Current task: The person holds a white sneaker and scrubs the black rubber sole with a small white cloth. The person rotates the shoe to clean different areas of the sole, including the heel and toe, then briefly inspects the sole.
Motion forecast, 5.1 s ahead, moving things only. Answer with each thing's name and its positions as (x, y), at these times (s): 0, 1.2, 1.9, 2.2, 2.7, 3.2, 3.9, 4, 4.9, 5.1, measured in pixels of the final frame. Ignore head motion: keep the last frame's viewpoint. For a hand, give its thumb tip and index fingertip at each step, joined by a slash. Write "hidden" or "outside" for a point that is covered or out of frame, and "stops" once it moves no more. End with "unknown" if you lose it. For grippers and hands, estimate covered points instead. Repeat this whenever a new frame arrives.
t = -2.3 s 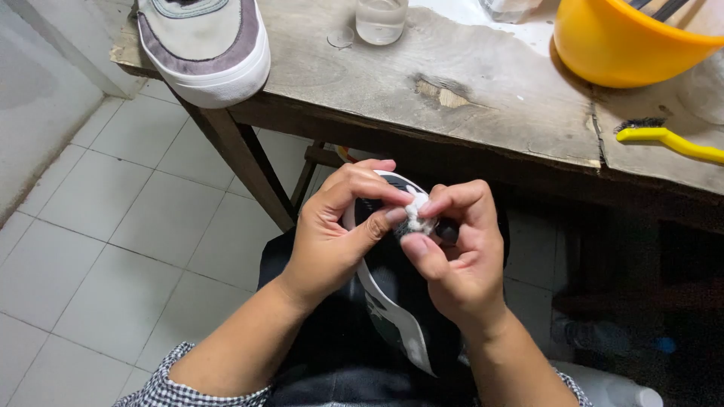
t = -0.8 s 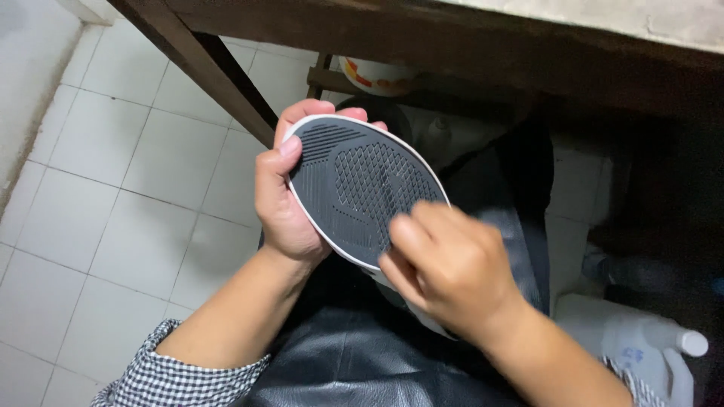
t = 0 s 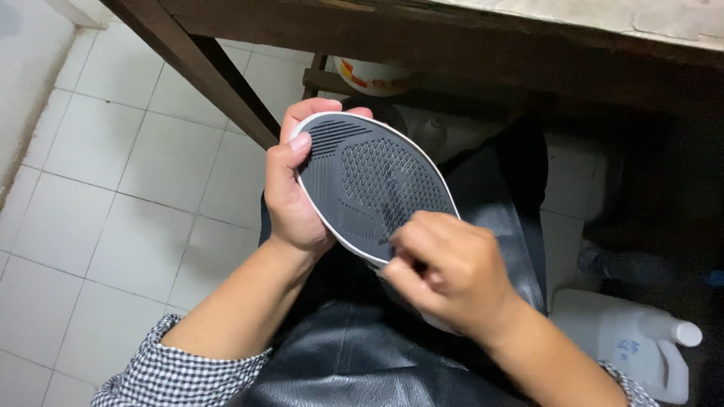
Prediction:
white and grey sneaker with black sole: (387, 213) (395, 216) (400, 219) (403, 227) (398, 224) (399, 220) (404, 222) (401, 225) (400, 221) (401, 217)
small white cloth: hidden (402, 246) (427, 252) (437, 254) hidden hidden hidden (442, 264) hidden hidden
left hand: (304, 141)/(333, 113) (308, 147)/(339, 117) (313, 147)/(345, 114) (310, 150)/(342, 121) (311, 145)/(343, 117) (304, 142)/(337, 114) (316, 148)/(350, 120) (308, 148)/(338, 121) (316, 148)/(348, 121) (315, 148)/(346, 120)
right hand: (389, 249)/(404, 257) (403, 259)/(418, 265) (425, 265)/(430, 265) (442, 264)/(448, 266) (455, 265)/(460, 269) (460, 269)/(464, 269) (411, 260)/(433, 274) (444, 273)/(456, 282) (418, 228)/(432, 237) (432, 273)/(438, 273)

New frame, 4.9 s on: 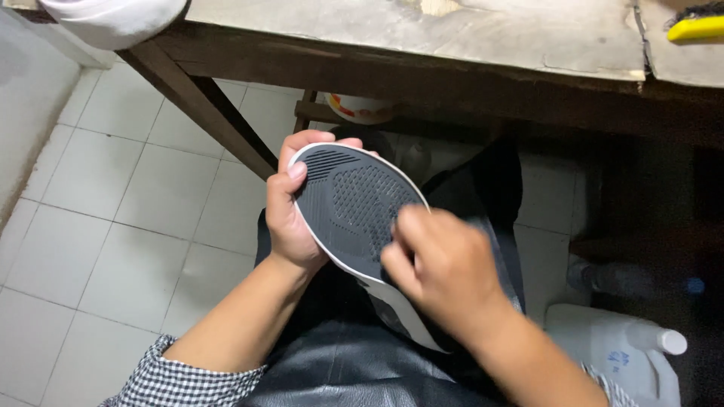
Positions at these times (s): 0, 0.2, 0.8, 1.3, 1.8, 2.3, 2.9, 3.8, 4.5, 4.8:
white and grey sneaker with black sole: (377, 232) (378, 228) (379, 232) (377, 234) (377, 236) (379, 240) (372, 240) (376, 244) (376, 244) (374, 251)
small white cloth: hidden hidden (413, 242) (406, 234) (413, 220) (414, 205) (399, 202) (407, 191) (403, 263) (407, 202)
left hand: (299, 169)/(327, 145) (298, 168)/(326, 144) (304, 168)/(333, 139) (310, 165)/(339, 141) (312, 168)/(340, 141) (311, 170)/(342, 141) (311, 175)/(341, 146) (316, 175)/(347, 141) (310, 186)/(341, 152) (317, 191)/(349, 153)
right hand: (395, 239)/(408, 247) (411, 281)/(416, 281) (412, 249)/(413, 247) (406, 241)/(410, 235) (412, 230)/(415, 230) (414, 213)/(418, 210) (398, 215)/(408, 214) (409, 199)/(410, 190) (409, 269)/(414, 273) (405, 212)/(414, 202)

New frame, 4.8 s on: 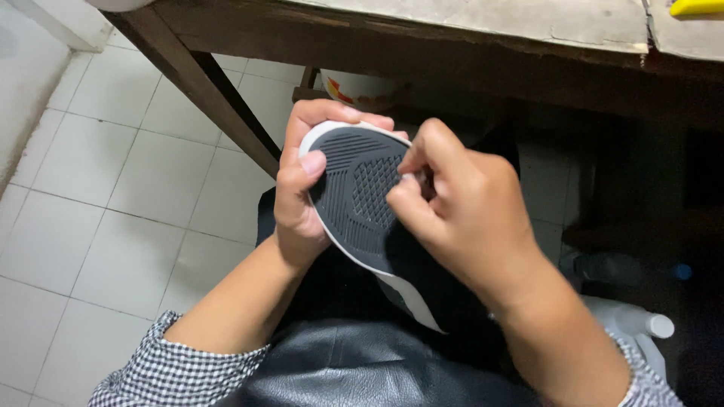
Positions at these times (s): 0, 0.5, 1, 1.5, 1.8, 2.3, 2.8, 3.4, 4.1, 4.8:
white and grey sneaker with black sole: (377, 220) (377, 223) (378, 222) (378, 219) (379, 217) (377, 215) (377, 214) (374, 210) (362, 230) (366, 215)
small white cloth: (407, 176) (422, 230) (416, 213) (418, 199) (397, 253) (395, 244) (394, 244) (396, 245) (388, 178) (390, 239)
left hand: (320, 160)/(351, 123) (314, 160)/(343, 128) (317, 155)/(348, 123) (323, 154)/(352, 122) (313, 153)/(340, 125) (308, 153)/(336, 124) (312, 150)/(340, 122) (315, 147)/(343, 117) (321, 156)/(349, 122) (313, 157)/(342, 127)
right hand: (405, 187)/(413, 176) (414, 236)/(415, 234) (408, 220)/(411, 220) (412, 206)/(415, 206) (401, 264)/(407, 260) (399, 258)/(404, 256) (396, 259)/(404, 256) (397, 261)/(398, 253) (387, 188)/(390, 177) (389, 250)/(390, 239)

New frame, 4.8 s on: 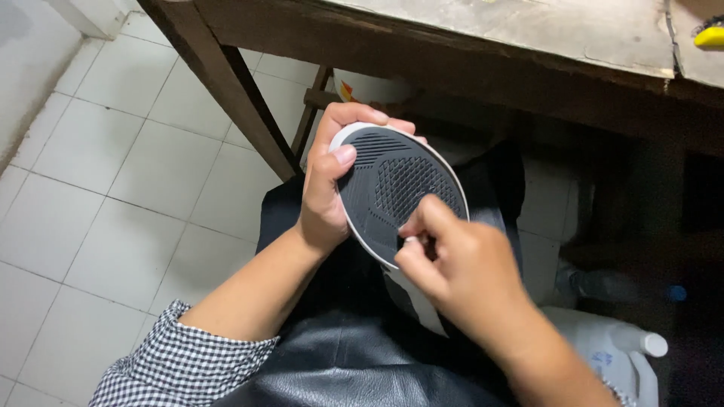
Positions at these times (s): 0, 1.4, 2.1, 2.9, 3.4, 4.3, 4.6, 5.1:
white and grey sneaker with black sole: (396, 213) (391, 208) (403, 219) (393, 213) (395, 216) (406, 206) (402, 209) (413, 209)
small white cloth: (411, 239) (393, 237) (437, 213) (411, 237) (431, 238) (430, 219) (435, 201) (479, 204)
left hand: (351, 152)/(379, 126) (350, 155)/(376, 127) (361, 155)/(391, 121) (350, 152)/(379, 122) (340, 144)/(367, 119) (363, 163)/(396, 113) (361, 174)/(394, 118) (364, 173)/(396, 112)
right hand: (409, 249)/(411, 239) (396, 246)/(398, 237) (440, 219)/(431, 208) (414, 245)/(417, 235) (431, 252)/(428, 246) (435, 231)/(433, 224) (435, 202)/(427, 199) (478, 202)/(484, 199)

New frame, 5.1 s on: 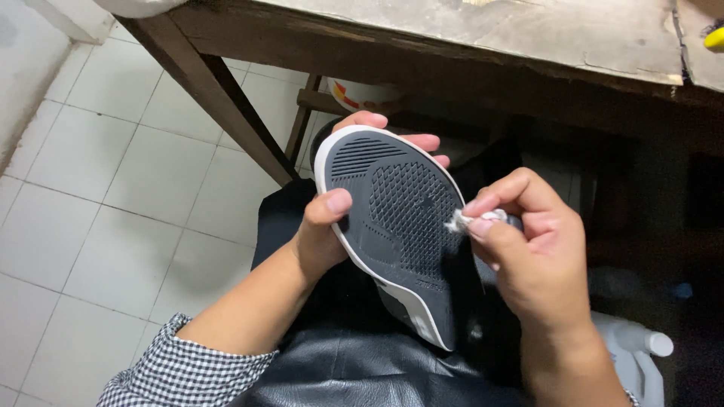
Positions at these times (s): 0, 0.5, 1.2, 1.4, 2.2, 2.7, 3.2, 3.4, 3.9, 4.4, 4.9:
white and grey sneaker with black sole: (402, 232) (399, 233) (394, 223) (393, 233) (396, 227) (389, 228) (382, 232) (392, 232) (384, 224) (387, 239) (383, 236)
small white cloth: (473, 220) (447, 210) (425, 234) (422, 239) (408, 262) (401, 246) (403, 243) (391, 280) (539, 259) (469, 299) (455, 301)
left hand: (349, 196)/(382, 127) (358, 203)/(388, 129) (341, 178)/(376, 123) (340, 183)/(381, 136) (353, 159)/(401, 137) (351, 169)/(395, 141) (344, 176)/(393, 139) (340, 172)/(387, 142) (286, 124)/(354, 92) (333, 123)/(406, 120) (335, 106)/(414, 136)
right hand: (472, 218)/(478, 215) (444, 211)/(444, 197) (429, 242)/(425, 239) (433, 246)/(433, 246) (407, 263)/(408, 263) (401, 248)/(405, 245) (403, 246)/(399, 238) (393, 284)/(410, 291) (531, 263)/(539, 262) (472, 305)/(466, 300) (455, 305)/(451, 301)

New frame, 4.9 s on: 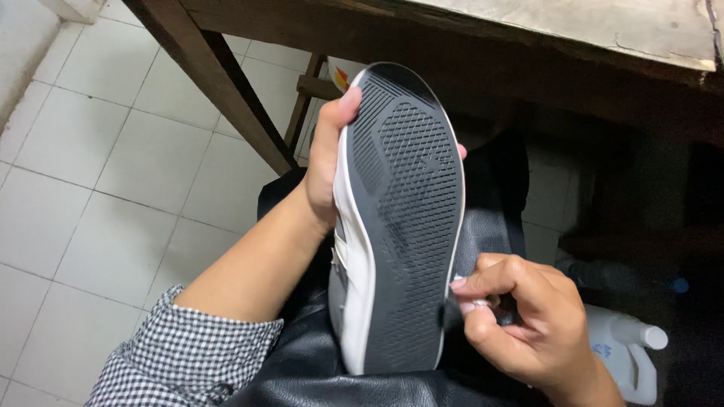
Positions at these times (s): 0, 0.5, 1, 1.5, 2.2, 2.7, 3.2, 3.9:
white and grey sneaker with black sole: (398, 226) (385, 249) (380, 259) (380, 259) (385, 256) (391, 261) (395, 310) (419, 258)
small white cloth: (469, 294) (438, 301) (410, 308) (405, 317) hidden hidden (467, 238) (534, 186)
left hand: (352, 89)/(434, 123) (357, 138)/(424, 164) (357, 150)/(407, 180) (357, 154)/(415, 185) (347, 141)/(393, 155) (359, 141)/(406, 166) (473, 181)/(491, 200) (304, 290)/(312, 135)
right hand: (470, 299)/(465, 294) (413, 310)/(411, 307) (408, 310)/(405, 311) (405, 318)/(399, 323) (398, 323)/(422, 325) (444, 278)/(443, 282) (467, 237)/(462, 239) (542, 185)/(546, 187)

